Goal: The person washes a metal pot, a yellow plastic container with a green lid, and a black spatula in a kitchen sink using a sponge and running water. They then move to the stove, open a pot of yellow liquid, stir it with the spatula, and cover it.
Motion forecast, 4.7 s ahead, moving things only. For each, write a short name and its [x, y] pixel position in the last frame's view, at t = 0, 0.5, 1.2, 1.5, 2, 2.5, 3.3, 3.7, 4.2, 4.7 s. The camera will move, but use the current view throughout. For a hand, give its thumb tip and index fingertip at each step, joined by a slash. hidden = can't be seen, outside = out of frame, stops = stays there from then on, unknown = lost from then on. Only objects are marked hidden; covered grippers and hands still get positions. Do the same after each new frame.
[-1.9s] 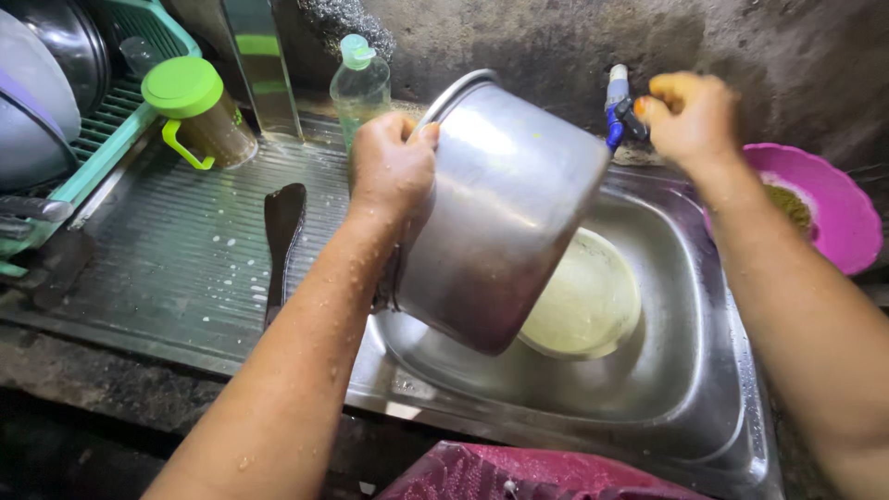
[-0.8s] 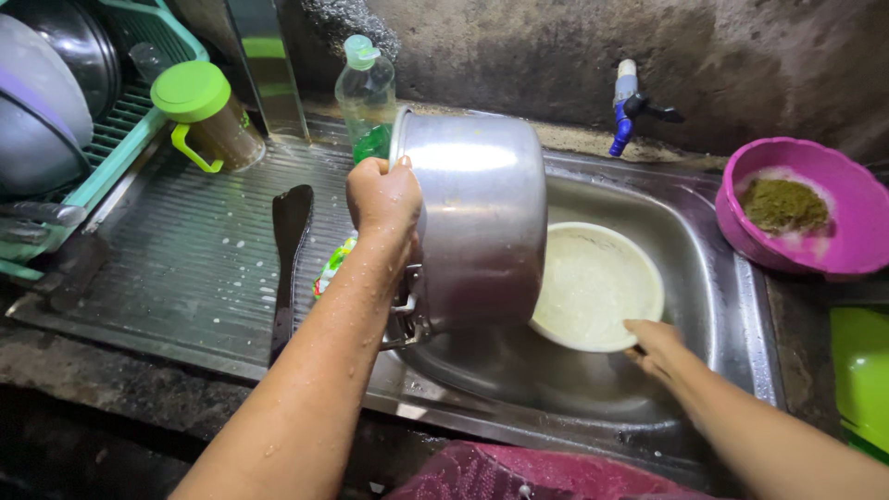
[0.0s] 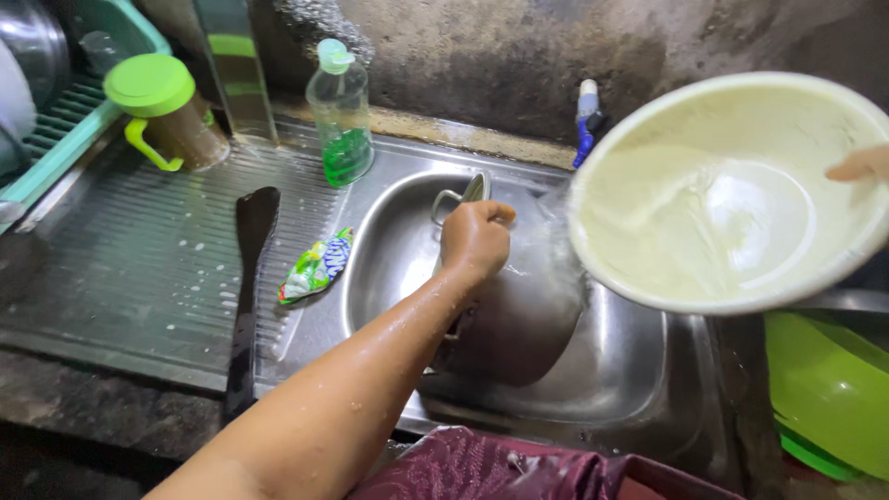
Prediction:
large metal pot: [514, 294] [493, 277] [438, 229] [439, 228] [442, 233] [435, 229] [519, 253] [590, 292] outside outside
cream plastic bowl: [736, 194] [726, 244] [567, 279] stops
black tap handle: [600, 121] [600, 121] [600, 121] [605, 131] [611, 140] [614, 129] [645, 131] stops
left hand: [495, 223]/[513, 214] [461, 207]/[478, 198] [351, 171]/[370, 153] [331, 187]/[338, 168] [335, 198]/[338, 176] [316, 196]/[324, 178] [401, 289]/[404, 273] [460, 301]/[470, 288] [678, 320]/[700, 313] [859, 353]/[874, 373]
right hand: [793, 174]/[805, 176] [785, 240]/[797, 243] [589, 292]/[609, 305] [605, 154]/[644, 111] [574, 188]/[568, 187] [628, 137]/[638, 136] [663, 287]/[649, 288] [742, 351]/[713, 337] outside outside

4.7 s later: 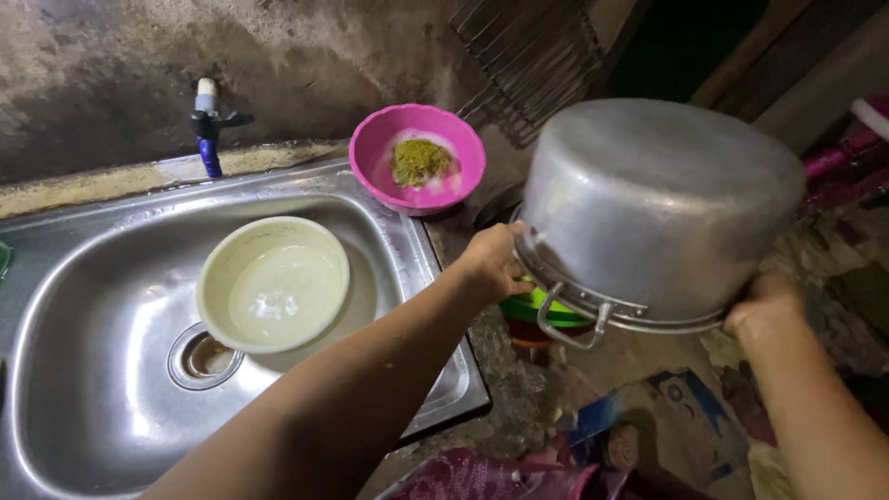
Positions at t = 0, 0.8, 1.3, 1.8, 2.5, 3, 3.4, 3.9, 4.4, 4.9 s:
large metal pot: [650, 215] [642, 222] [628, 251] [613, 254] [568, 240] [582, 235] [582, 235] [551, 233] [541, 234] [552, 226]
metal pot lid: hidden [526, 183] [527, 193] [553, 153] [577, 178] [624, 190] [672, 203] [679, 231] [628, 243] [634, 249]
left hand: [520, 224]/[537, 234] [509, 187]/[513, 191] [493, 189]/[504, 188] [506, 174]/[506, 167] [541, 190]/[534, 181] [582, 183]/[579, 176] [641, 195]/[644, 151] [527, 305]/[527, 288] [529, 317]/[533, 308] [531, 296]/[536, 294]
right hand: [754, 249]/[724, 248] [726, 275]/[695, 263] [688, 316]/[668, 300] [663, 324]/[652, 315] [595, 257]/[593, 278] [654, 265]/[723, 234] [716, 276]/[733, 261] [700, 288]/[720, 287] [632, 306]/[661, 297] [616, 326]/[662, 302]

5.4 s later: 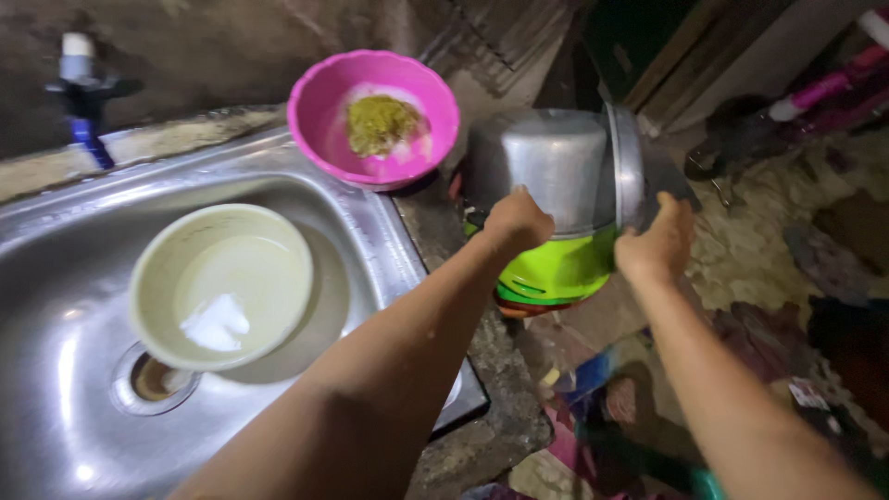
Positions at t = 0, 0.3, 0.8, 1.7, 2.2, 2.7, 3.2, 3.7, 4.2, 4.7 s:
left hand: [544, 213]/[522, 193] [499, 231]/[480, 170] [336, 306]/[276, 236] outside outside outside outside outside outside outside
right hand: [631, 227]/[665, 192] [520, 199]/[558, 151] [366, 257]/[374, 187] outside outside outside outside outside outside outside

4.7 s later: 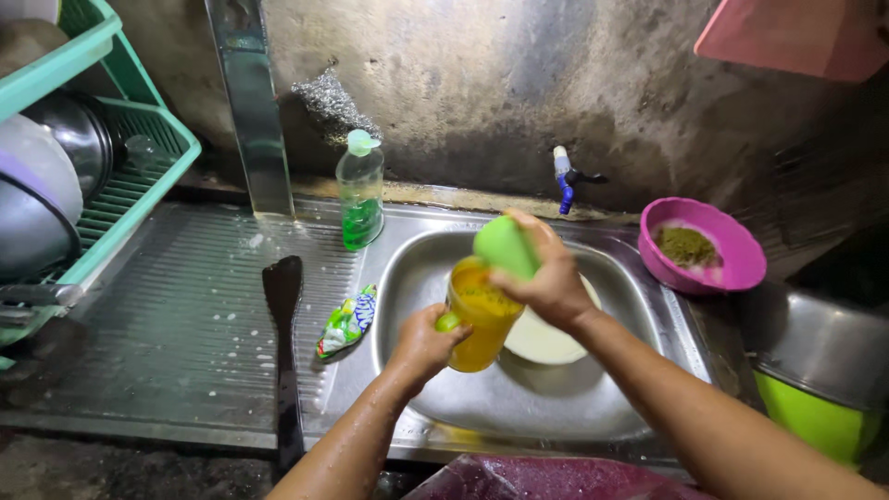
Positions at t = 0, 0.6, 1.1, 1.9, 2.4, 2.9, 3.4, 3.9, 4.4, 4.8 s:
yellow plastic container with green handle: [481, 319] [449, 335] [443, 330] [451, 329] [459, 350] [463, 359] [460, 328] [425, 319] stops
round green lid: [506, 247] [550, 316] [526, 305] [541, 309] [491, 246] [553, 267] [528, 282] [531, 270] [556, 249] [533, 274]
pink plastic bowl: [700, 246] [700, 246] [700, 246] [700, 246] [700, 246] [700, 246] [700, 246] [706, 240] [629, 294] [604, 367]
left hand: [474, 326]/[467, 315] [444, 325]/[436, 340] [438, 332]/[423, 348] [441, 328]/[428, 339] [443, 304]/[434, 335] [416, 332]/[424, 348] [469, 285]/[438, 281] [502, 283]/[508, 281] [498, 250]/[533, 258] [476, 270]/[513, 277]
right hand: [495, 271]/[514, 211] [557, 315]/[557, 315] [528, 319]/[524, 317] [538, 328]/[535, 319] [507, 282]/[487, 261] [564, 283]/[567, 261] [537, 288]/[530, 290] [631, 251]/[655, 239] [614, 355]/[601, 333] [567, 409]/[576, 394]

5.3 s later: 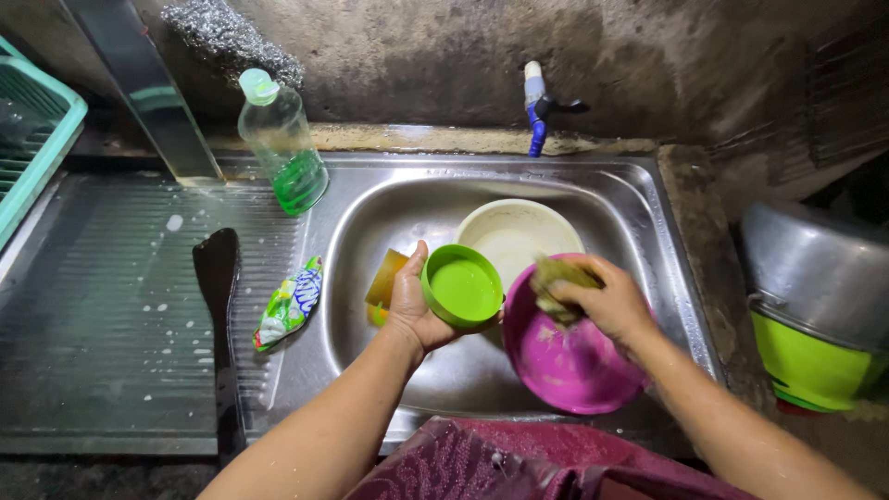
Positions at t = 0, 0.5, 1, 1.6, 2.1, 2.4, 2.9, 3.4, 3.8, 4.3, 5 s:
yellow plastic container with green handle: [388, 285] [388, 285] [388, 285] [388, 285] [388, 285] [388, 285] [388, 285] [388, 285] [388, 285] [388, 285] [417, 286]
round green lid: [463, 285] [461, 253] [460, 275] [443, 240] [443, 261] [441, 245] [438, 230] [446, 256] [459, 262] [488, 275] [582, 342]
olive-green sponge: [560, 287] [457, 284] [441, 248] [447, 265] [436, 235] [453, 258] [486, 196] [445, 203] [453, 201] [478, 207] [573, 210]
left hand: [419, 242]/[478, 251] [431, 229]/[480, 236] [422, 228]/[468, 228] [423, 208]/[463, 214] [419, 199]/[457, 203] [415, 203]/[455, 211] [395, 213]/[444, 217] [395, 221]/[429, 209] [416, 217]/[450, 219] [462, 233]/[490, 239] [410, 284]/[411, 290]
right hand: [555, 292]/[553, 269] [463, 281]/[462, 267] [455, 257]/[451, 245] [457, 263]/[456, 248] [448, 244]/[445, 229] [453, 259]/[453, 249] [462, 211]/[464, 197] [434, 209]/[436, 190] [456, 201]/[454, 196] [459, 231]/[447, 202] [569, 226]/[566, 210]

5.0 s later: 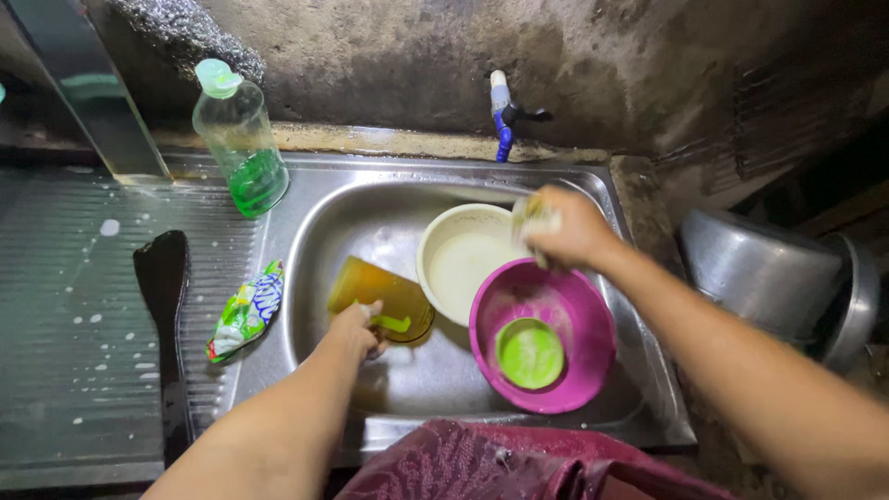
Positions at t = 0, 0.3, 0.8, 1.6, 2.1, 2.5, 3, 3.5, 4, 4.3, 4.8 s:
yellow plastic container with green handle: [379, 299] [388, 233] [488, 224] [474, 236] [422, 268] [442, 280] [440, 274] [437, 276] [446, 285] [411, 264] [380, 266]
olive-green sponge: [533, 222] [543, 112] [525, 124] [535, 121] [505, 177] [411, 216] [435, 196] [437, 197] [435, 189] [460, 192] [408, 223]
left hand: [372, 297]/[372, 302] [404, 261]/[392, 251] [477, 220]/[463, 206] [463, 222]/[447, 211] [370, 259]/[376, 266] [385, 239]/[397, 252] [394, 243]/[398, 256] [400, 236]/[400, 249] [386, 249]/[395, 257] [384, 253]/[418, 247] [361, 213]/[394, 206]
right hand: [531, 238]/[528, 222] [533, 131]/[538, 94] [510, 138]/[531, 130] [531, 128]/[541, 115] [496, 155]/[496, 157] [417, 206]/[403, 209] [422, 182]/[416, 189] [432, 172]/[427, 176] [431, 168]/[422, 173] [457, 164]/[427, 166] [395, 217]/[391, 187]

